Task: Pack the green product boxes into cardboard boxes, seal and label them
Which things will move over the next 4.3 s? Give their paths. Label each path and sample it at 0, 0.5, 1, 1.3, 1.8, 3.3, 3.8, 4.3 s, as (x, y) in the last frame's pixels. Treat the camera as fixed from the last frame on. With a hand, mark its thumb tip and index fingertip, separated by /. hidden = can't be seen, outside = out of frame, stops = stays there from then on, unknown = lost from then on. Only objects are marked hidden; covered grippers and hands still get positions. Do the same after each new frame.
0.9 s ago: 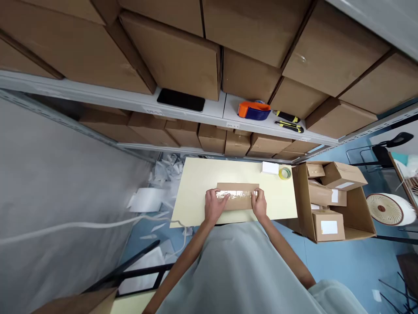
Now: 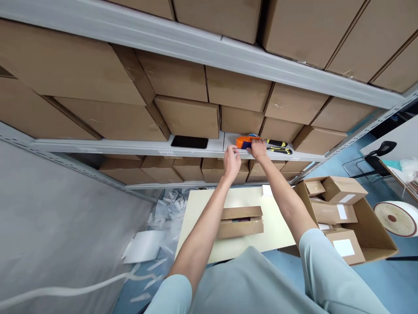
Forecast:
orange and blue tape dispenser: (248, 142) (247, 196) (247, 225) (245, 225) (242, 226) (244, 213) (247, 213) (254, 211)
left hand: (237, 153)/(236, 148) (224, 199)/(223, 191) (230, 223)/(231, 216) (228, 226)/(228, 217) (227, 225)/(228, 218) (205, 224)/(198, 217) (208, 224)/(203, 218) (214, 222)/(209, 216)
right hand: (248, 147)/(250, 142) (248, 205)/(251, 202) (250, 237)/(252, 232) (249, 238)/(250, 232) (246, 239)/(249, 234) (246, 217)/(254, 215) (248, 216)/(256, 216) (258, 213)/(262, 214)

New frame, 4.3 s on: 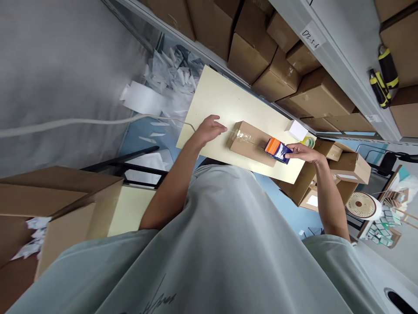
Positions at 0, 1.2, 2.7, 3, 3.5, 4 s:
orange and blue tape dispenser: (279, 150) (280, 154) (312, 167) (304, 168) stops
left hand: (227, 131)/(221, 119) (235, 134)/(233, 127) (257, 159)/(248, 127) (257, 160)/(248, 126) (261, 157)/(247, 126) (260, 157)/(248, 127)
right hand: (284, 157)/(282, 157) (284, 161)/(282, 159) (309, 171)/(309, 168) (301, 171)/(301, 168) (303, 172)/(303, 169) (303, 172)/(305, 169)

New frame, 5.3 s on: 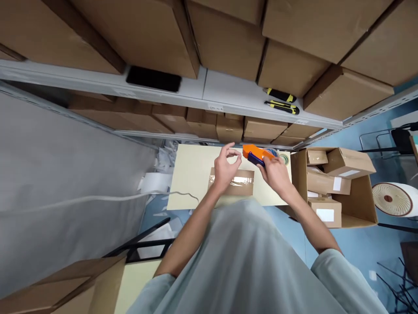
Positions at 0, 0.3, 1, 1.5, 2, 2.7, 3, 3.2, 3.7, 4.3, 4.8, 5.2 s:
orange and blue tape dispenser: (259, 156) (236, 103) (232, 96) stops
left hand: (238, 156)/(234, 143) (216, 106)/(207, 88) (211, 140)/(209, 134) (230, 184)/(210, 176) (225, 180)/(213, 173) (233, 182)/(226, 171) (236, 190)/(230, 178) (236, 188)/(229, 176) (233, 183)/(231, 177) (215, 176)/(216, 179) (235, 189)/(231, 177) (226, 190)/(214, 176)
right hand: (258, 164)/(259, 162) (239, 111)/(242, 107) (243, 136)/(245, 123) (248, 186)/(253, 178) (251, 179)/(256, 170) (246, 181)/(245, 170) (246, 189)/(245, 178) (246, 188)/(246, 176) (246, 188)/(246, 176) (246, 189)/(247, 177) (243, 190)/(242, 178) (248, 189)/(252, 175)

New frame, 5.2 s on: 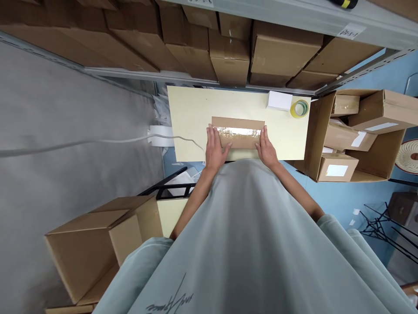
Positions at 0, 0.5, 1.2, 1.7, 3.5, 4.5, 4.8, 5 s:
white shipping label: hidden hidden hidden hidden (277, 100) (254, 94) (257, 93) (259, 91)
left hand: (231, 142)/(216, 126) (226, 142)/(212, 124) (219, 122)/(219, 124) (220, 122)/(216, 122) (269, 115)/(271, 108) unknown
right hand: (256, 142)/(261, 127) (254, 142)/(265, 125) (261, 119)/(261, 121) (261, 120)/(260, 118) (286, 106)/(282, 109) (266, 105)/(266, 105) stops

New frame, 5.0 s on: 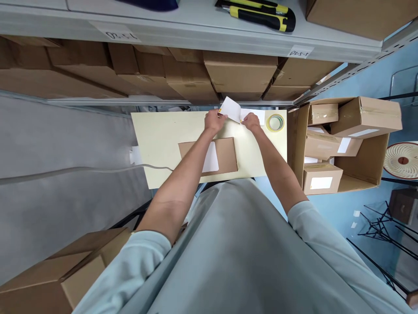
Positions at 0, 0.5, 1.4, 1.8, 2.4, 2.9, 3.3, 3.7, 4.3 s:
white shipping label: (231, 110) (222, 101) (203, 174) (186, 194) (178, 206) (177, 207) (168, 199) (167, 197) (156, 180)
left hand: (226, 117)/(224, 117) (217, 102)/(212, 103) (193, 176)/(196, 174) (158, 184)/(167, 186) (152, 198)/(159, 197) (149, 201)/(159, 198) (153, 199)/(162, 196) (158, 196)/(162, 196) (136, 179)/(142, 178)
right hand: (242, 124)/(243, 122) (242, 123)/(244, 121) (200, 169)/(207, 160) (179, 191)/(193, 185) (167, 204)/(187, 195) (168, 201)/(185, 193) (159, 199)/(167, 196) (155, 199)/(162, 197) (169, 189)/(175, 189)

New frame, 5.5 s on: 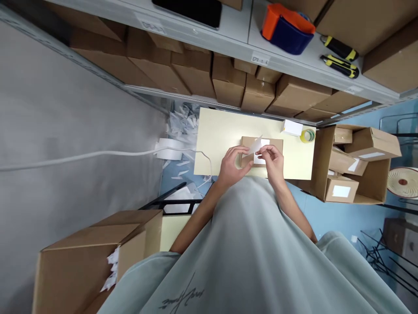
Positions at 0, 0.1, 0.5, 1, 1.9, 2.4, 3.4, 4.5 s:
white shipping label: (255, 147) (260, 147) (273, 157) (271, 151) (283, 150) (281, 150) (266, 166) (262, 151)
left hand: (251, 160)/(247, 155) (256, 160)/(253, 159) (265, 156)/(265, 158) (265, 153)/(260, 153) (268, 146)/(264, 147) (277, 153)/(269, 155) (270, 156)/(265, 154) (254, 157)/(254, 159)
right hand: (261, 148)/(261, 151) (264, 148)/(264, 153) (278, 152)/(275, 157) (282, 154)/(280, 156) (289, 154)/(288, 155) (290, 154)/(287, 157) (279, 167)/(277, 169) (269, 153)/(268, 155)

